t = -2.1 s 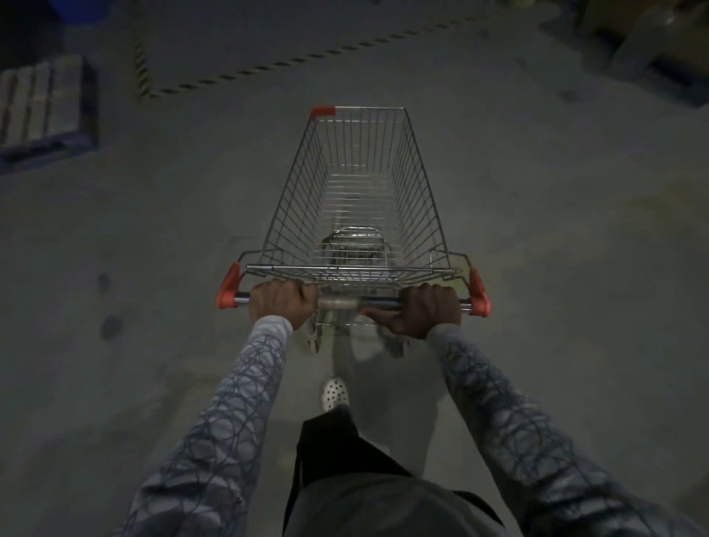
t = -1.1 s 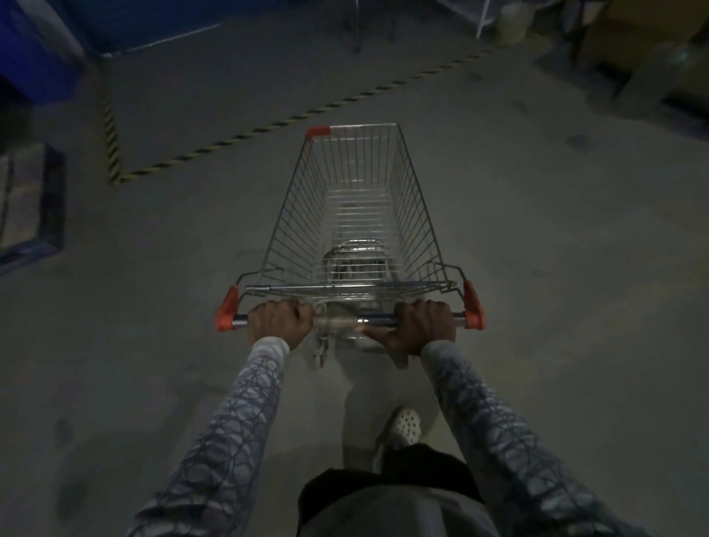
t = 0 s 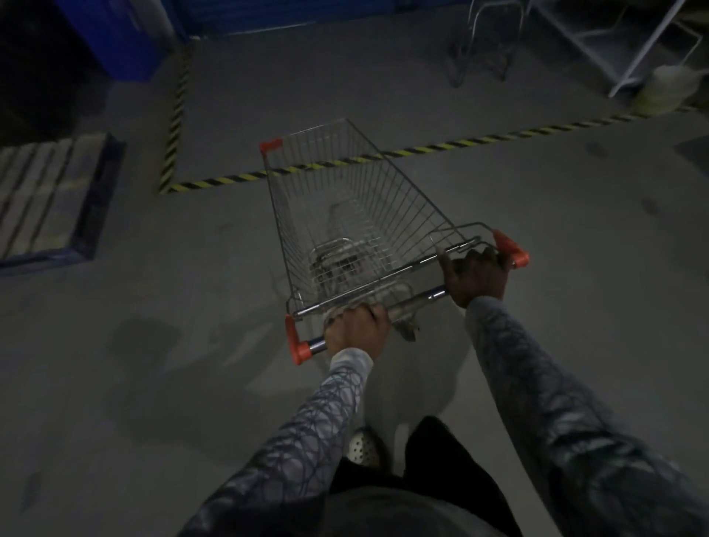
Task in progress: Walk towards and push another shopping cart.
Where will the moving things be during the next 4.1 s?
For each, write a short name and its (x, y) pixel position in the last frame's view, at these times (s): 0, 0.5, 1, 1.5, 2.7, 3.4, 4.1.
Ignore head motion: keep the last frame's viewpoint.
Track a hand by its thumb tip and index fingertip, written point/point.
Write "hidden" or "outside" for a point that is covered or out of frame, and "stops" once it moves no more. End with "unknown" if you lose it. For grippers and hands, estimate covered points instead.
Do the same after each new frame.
wire shopping cart with one red front corner: (354, 233) (323, 124) (282, 59) (240, 21) outside outside outside
left hand: (371, 309)/(364, 333) (363, 164)/(359, 182) (313, 94)/(309, 104) (253, 47)/(250, 58) outside outside outside
right hand: (442, 254)/(457, 276) (406, 130)/(414, 146) (352, 64)/(363, 81) (296, 38)/(310, 52) outside outside outside

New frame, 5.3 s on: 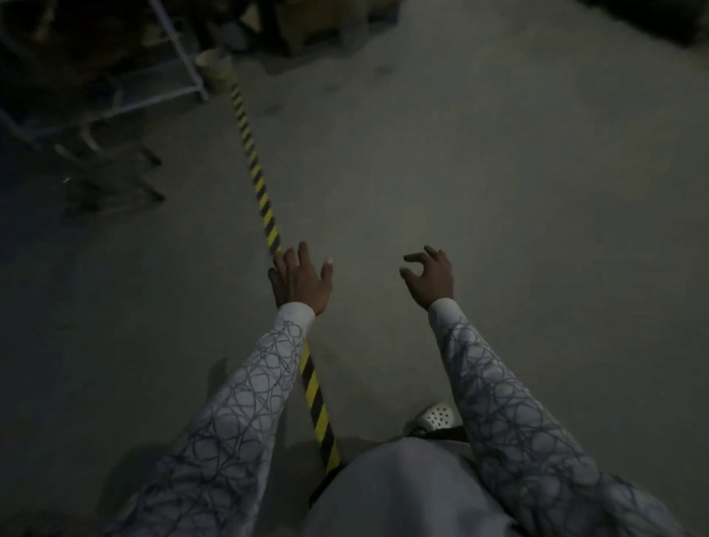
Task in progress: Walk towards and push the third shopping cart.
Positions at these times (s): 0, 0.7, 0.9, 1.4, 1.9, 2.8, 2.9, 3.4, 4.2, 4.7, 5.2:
left hand: (327, 261)/(301, 247) (644, 210)/(623, 186) (669, 186)/(657, 163) outside outside outside outside outside outside outside outside
right hand: (401, 272)/(405, 262) (670, 247)/(675, 245) (707, 212)/outside outside outside outside outside outside outside outside outside

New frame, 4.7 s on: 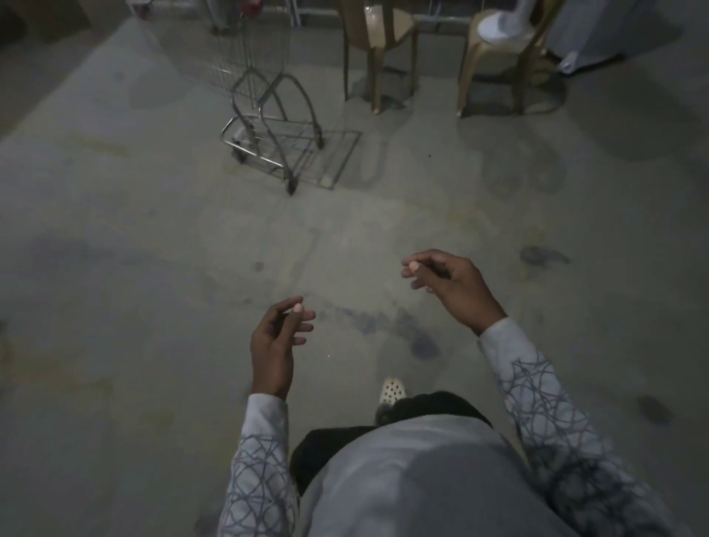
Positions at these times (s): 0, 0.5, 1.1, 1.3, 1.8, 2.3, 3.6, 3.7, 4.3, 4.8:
wire shopping cart with two red front corners: (249, 77) (249, 77) (249, 77) (249, 77) outside outside outside outside (285, 54) (312, 129)
left hand: (297, 307)/(302, 300) (283, 149)/(288, 149) (320, 4)/(322, 22) outside outside outside/(276, 3) (294, 3)/(295, 8) (297, 8)/(300, 13) (321, 52)/(331, 60) (327, 107)/(338, 114)
right hand: (414, 267)/(406, 266) (378, 130)/(372, 128) (379, 21)/(375, 18) outside outside outside outside outside (274, 42)/(265, 54) (274, 120)/(258, 127)

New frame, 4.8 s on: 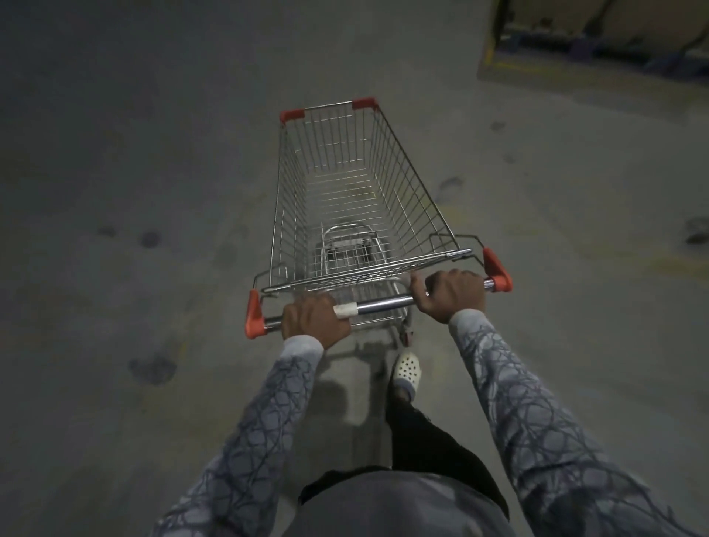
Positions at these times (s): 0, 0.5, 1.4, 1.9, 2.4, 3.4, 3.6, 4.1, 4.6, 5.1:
wire shopping cart with two red front corners: (349, 210) (316, 114) (263, 7) outside outside outside outside outside outside outside
left hand: (343, 314)/(330, 312) (326, 171)/(303, 184) (272, 33)/(257, 44) outside/(235, 12) outside outside outside outside outside outside
right hand: (413, 276)/(442, 297) (376, 142)/(400, 159) (312, 13)/(325, 22) outside outside outside outside outside outside outside

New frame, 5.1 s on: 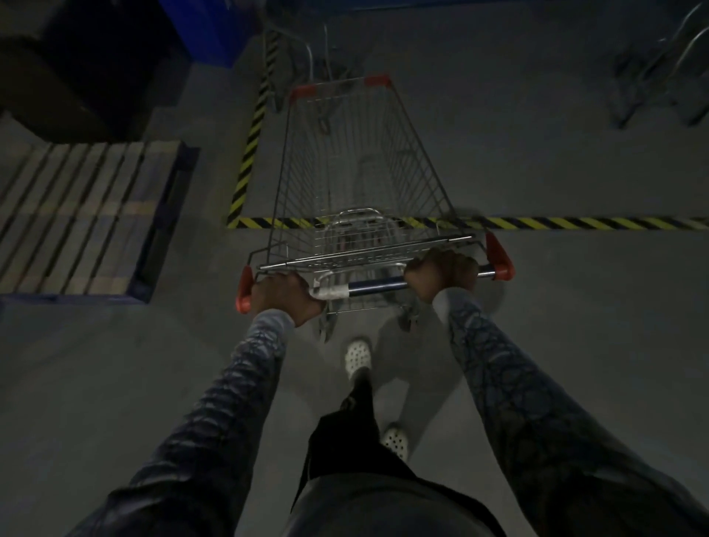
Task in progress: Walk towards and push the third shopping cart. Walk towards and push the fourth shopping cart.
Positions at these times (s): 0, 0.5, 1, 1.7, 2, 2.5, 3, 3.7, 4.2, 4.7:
wire shopping cart with two red front corners: (354, 188) (378, 62) outside outside outside outside outside outside outside outside
left hand: (323, 294)/(298, 296) (346, 151)/(324, 155) (358, 74)/(340, 80) (366, 2)/(348, 17) outside outside outside outside outside (491, 3)/outside
right hand: (418, 260)/(434, 266) (421, 127)/(432, 139) (426, 58)/(436, 69) outside outside outside outside outside (420, 6)/(425, 12) (502, 38)/(503, 48)

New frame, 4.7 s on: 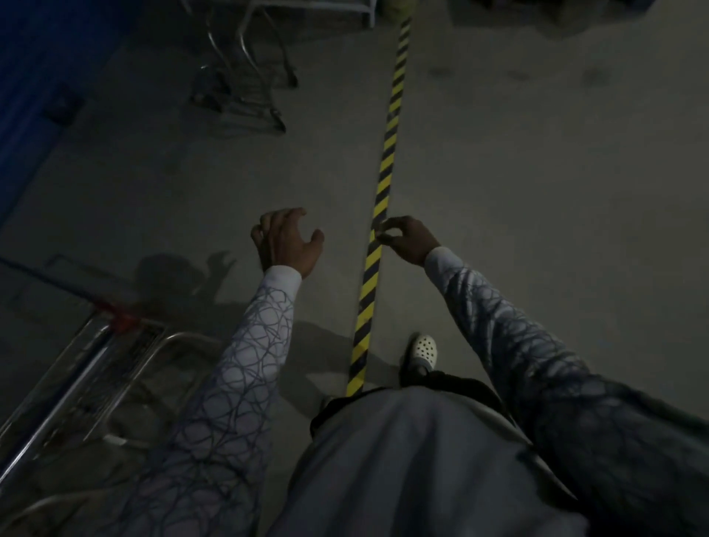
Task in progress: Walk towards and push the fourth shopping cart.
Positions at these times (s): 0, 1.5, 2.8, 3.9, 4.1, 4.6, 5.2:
left hand: (318, 234)/(305, 218) outside outside outside outside outside outside
right hand: (378, 237)/(379, 237) outside outside outside outside outside outside

